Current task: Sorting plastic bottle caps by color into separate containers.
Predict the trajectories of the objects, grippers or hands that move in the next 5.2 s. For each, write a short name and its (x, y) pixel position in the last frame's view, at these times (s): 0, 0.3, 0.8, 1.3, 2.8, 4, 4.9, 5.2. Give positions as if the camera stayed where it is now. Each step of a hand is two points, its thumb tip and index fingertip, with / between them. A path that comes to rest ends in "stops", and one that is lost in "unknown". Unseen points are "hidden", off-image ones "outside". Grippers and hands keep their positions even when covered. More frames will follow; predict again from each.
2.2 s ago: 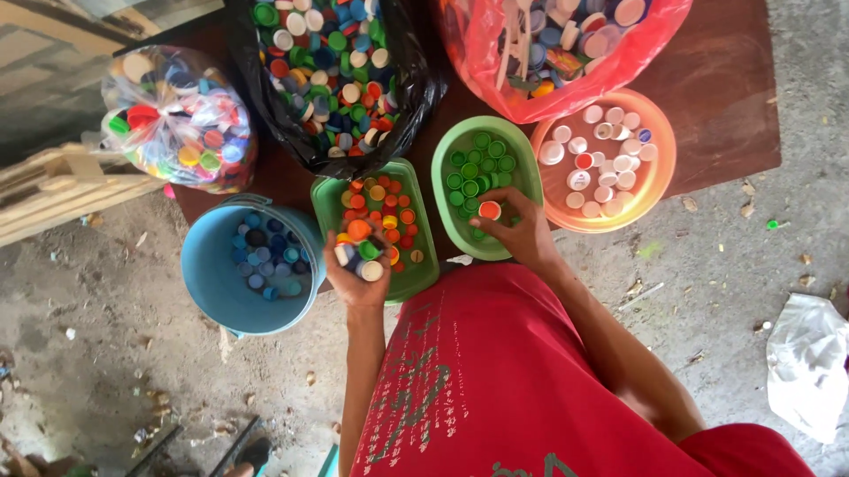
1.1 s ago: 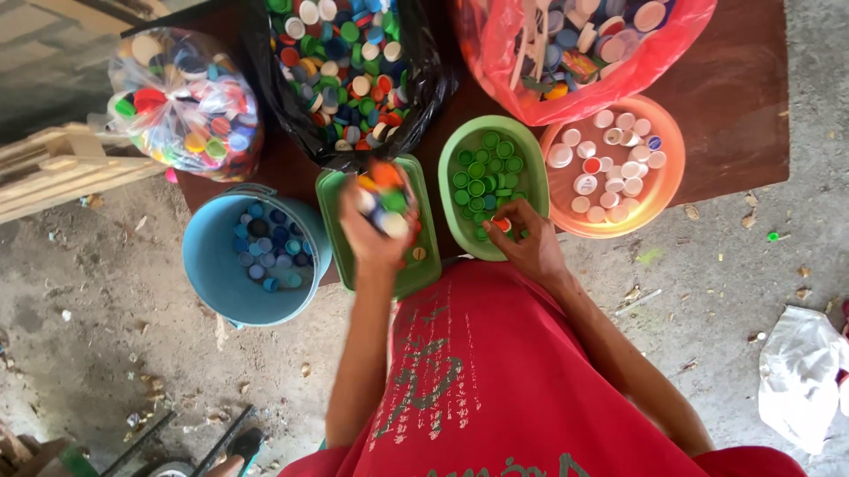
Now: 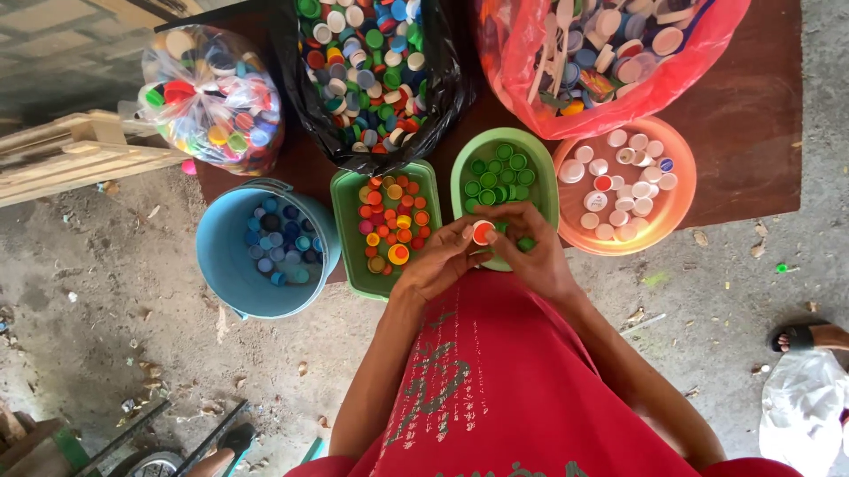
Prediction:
white cap with red insert: (483, 233) (475, 233) (463, 233) (460, 231) (454, 217) (447, 221) (422, 221) (415, 222)
red cap insert: (483, 233) (475, 233) (463, 233) (460, 231) (454, 220) (448, 222) (423, 223) (416, 224)
left hand: (466, 229)/(483, 222) (462, 229)/(483, 221) (447, 225)/(468, 231) (450, 224)/(470, 230) (446, 216)/(459, 211) (432, 222)/(454, 219) (405, 219)/(429, 216) (400, 218)/(424, 213)
right hand: (487, 235)/(493, 214) (484, 234)/(478, 218) (470, 245)/(467, 225) (467, 241)/(466, 221) (454, 234)/(460, 210) (441, 247)/(452, 225) (424, 239)/(426, 214) (415, 237)/(417, 215)

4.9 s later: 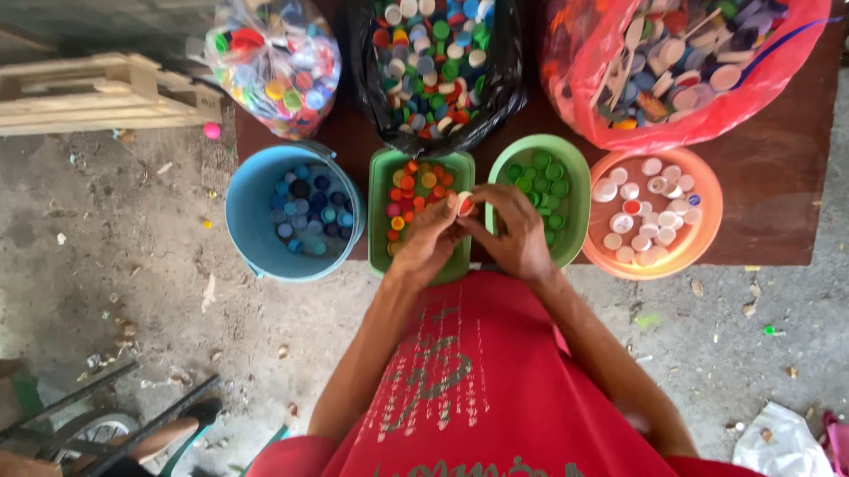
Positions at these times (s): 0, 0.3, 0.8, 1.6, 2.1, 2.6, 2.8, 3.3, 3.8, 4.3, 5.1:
white cap with red insert: (464, 204) (455, 205) (443, 215) (445, 246) (431, 252) (416, 234) (414, 235) (406, 237) (408, 236) (411, 234) (422, 235)
red cap insert: (466, 205) (457, 206) (445, 219) (450, 250) hidden hidden hidden hidden hidden hidden (441, 224)
left hand: (447, 200)/(469, 202) (441, 198)/(462, 199) (432, 206)/(454, 213) (443, 238)/(456, 245) (436, 241)/(438, 252) (420, 232)/(425, 236) (418, 234)/(419, 239) (410, 235)/(416, 236) (412, 243)/(415, 241) (414, 233)/(418, 235) (416, 217)/(435, 219)
right hand: (465, 221)/(475, 195) (456, 218)/(464, 196) (448, 224)/(450, 207) (448, 258)/(452, 244) (433, 263)/(436, 249) (419, 251)/(421, 237) (418, 256)/(420, 239) (413, 252)/(410, 237) (411, 257)/(402, 236) (418, 256)/(416, 239) (445, 228)/(445, 225)

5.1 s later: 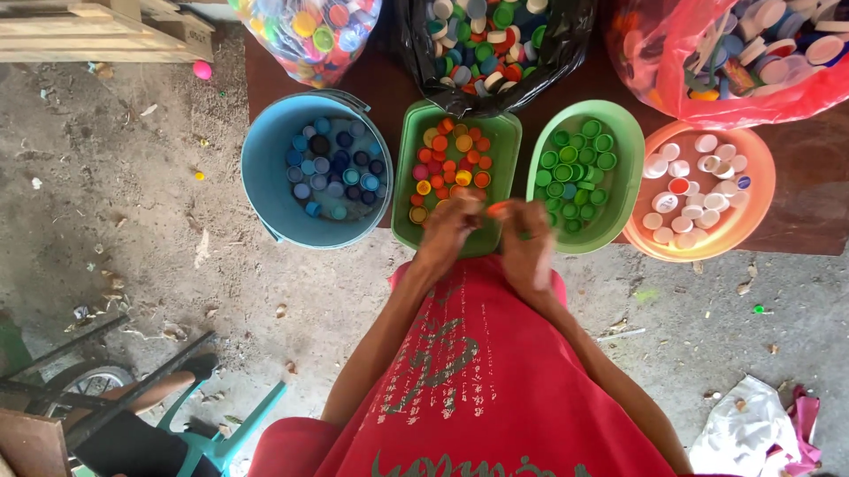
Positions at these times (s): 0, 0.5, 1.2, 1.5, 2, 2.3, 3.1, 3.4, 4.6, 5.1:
white cap with red insert: (471, 220) (430, 197) (500, 197) (637, 222) stops
white cap with red insert: (678, 186) (678, 186) (678, 186) (678, 186) (687, 188) (693, 190) (625, 209) (619, 209) (491, 212) (481, 229)
red cap insert: (497, 209) (522, 203) hidden hidden hidden hidden hidden hidden hidden hidden
green bottle cap: hidden (555, 224) (605, 247) (650, 273) (686, 283) (704, 277) hidden hidden hidden hidden
left hand: (464, 200)/(480, 202) (424, 190)/(438, 191) (511, 191)/(520, 183) (660, 220)/(660, 202) (675, 195)/(680, 177) (687, 194)/(690, 181) (638, 220)/(635, 197) (625, 221)/(623, 201) (486, 216)/(483, 200) (483, 232)/(475, 219)
right hand: (502, 214)/(501, 211) (527, 207)/(528, 203) (641, 218)/(598, 211) (675, 248)/(640, 241) (705, 283)/(681, 267) (722, 279)/(705, 264) (643, 205)/(614, 211) (629, 205)/(607, 209) (509, 210)/(489, 211) (495, 225)/(476, 233)

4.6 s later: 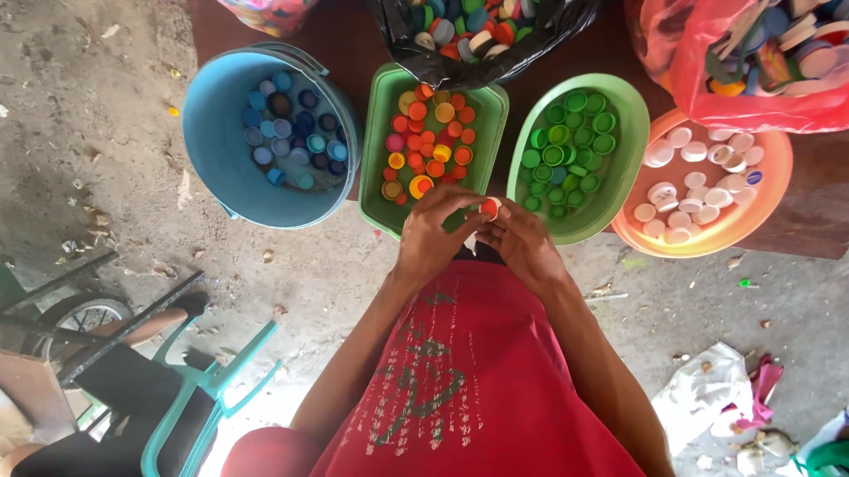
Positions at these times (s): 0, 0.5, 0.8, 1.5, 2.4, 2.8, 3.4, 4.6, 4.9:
white cap with red insert: (488, 208) (475, 221) (481, 222) (477, 216) (475, 218) (474, 195) (431, 183) (436, 177) (434, 176)
left hand: (482, 215)/(480, 196) (476, 227)/(469, 212) (477, 229)/(476, 210) (475, 226)/(478, 199) (470, 225)/(485, 202) (469, 210)/(473, 188) (423, 196)/(418, 174) (432, 191)/(418, 168) (428, 188)/(415, 162)
right hand: (509, 207)/(486, 203) (491, 216)/(469, 221) (488, 216)/(471, 223) (494, 211)/(479, 224) (491, 210)/(477, 211) (486, 193)/(471, 192) (452, 178)/(434, 179) (453, 177)/(435, 165) (453, 176)/(435, 170)

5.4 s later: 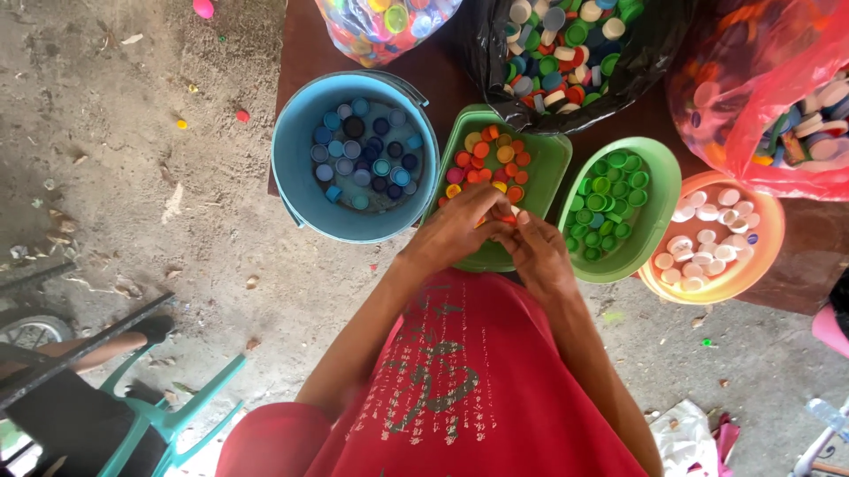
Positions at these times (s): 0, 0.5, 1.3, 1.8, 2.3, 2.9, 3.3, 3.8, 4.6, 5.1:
white cap with red insert: (511, 215) (521, 214) (529, 213) (544, 210) (550, 223) (583, 241) hidden hidden hidden hidden
left hand: (509, 226)/(502, 205) (518, 225)/(515, 214) (524, 224)/(526, 210) (538, 223)/(551, 208) (542, 232)/(547, 223) (486, 205)/(490, 192) (514, 217)/(505, 189) (463, 265)/(451, 264) (441, 268)/(431, 255) (399, 281)/(393, 271)
right hand: (529, 213)/(505, 205) (532, 212)/(508, 216) (532, 217)/(509, 214) (543, 213)/(521, 201) (560, 231)/(546, 216) (594, 240)/(582, 230) (698, 271)/(702, 266) (633, 268)/(637, 264) (609, 218)/(619, 205) (597, 119)/(599, 94)

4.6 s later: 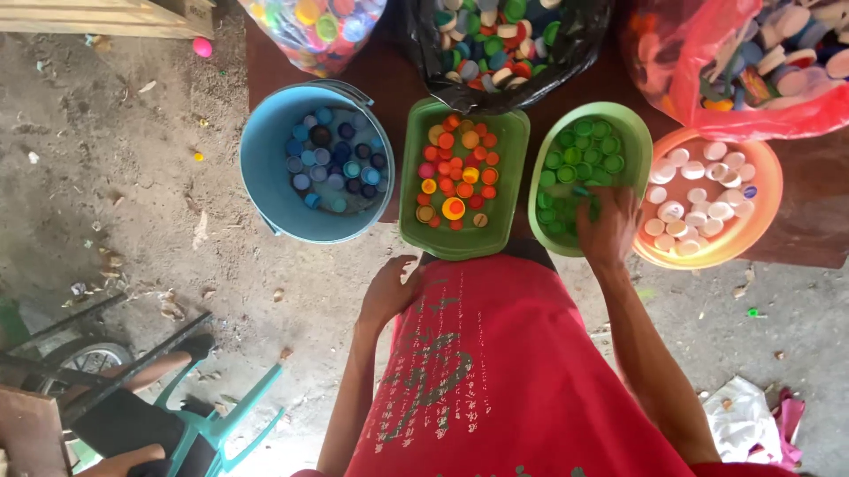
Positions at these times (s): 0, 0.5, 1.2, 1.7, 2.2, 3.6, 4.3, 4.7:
second handful of mixed bottle caps: hidden hidden hidden outside outside (491, 39) (403, 82) (342, 140)
left hand: (422, 270)/(414, 259) (387, 288)/(383, 278) (389, 365)/(390, 361) (342, 326)/(340, 317) (402, 239)/(406, 221) (470, 7)/outside (369, 56)/(377, 41) (305, 116)/(315, 101)
right hand: (583, 202)/(592, 188) (543, 106)/(540, 82) (455, 10)/outside outside outside (563, 12)/outside (481, 152)/(479, 129) (471, 163)/(479, 153)

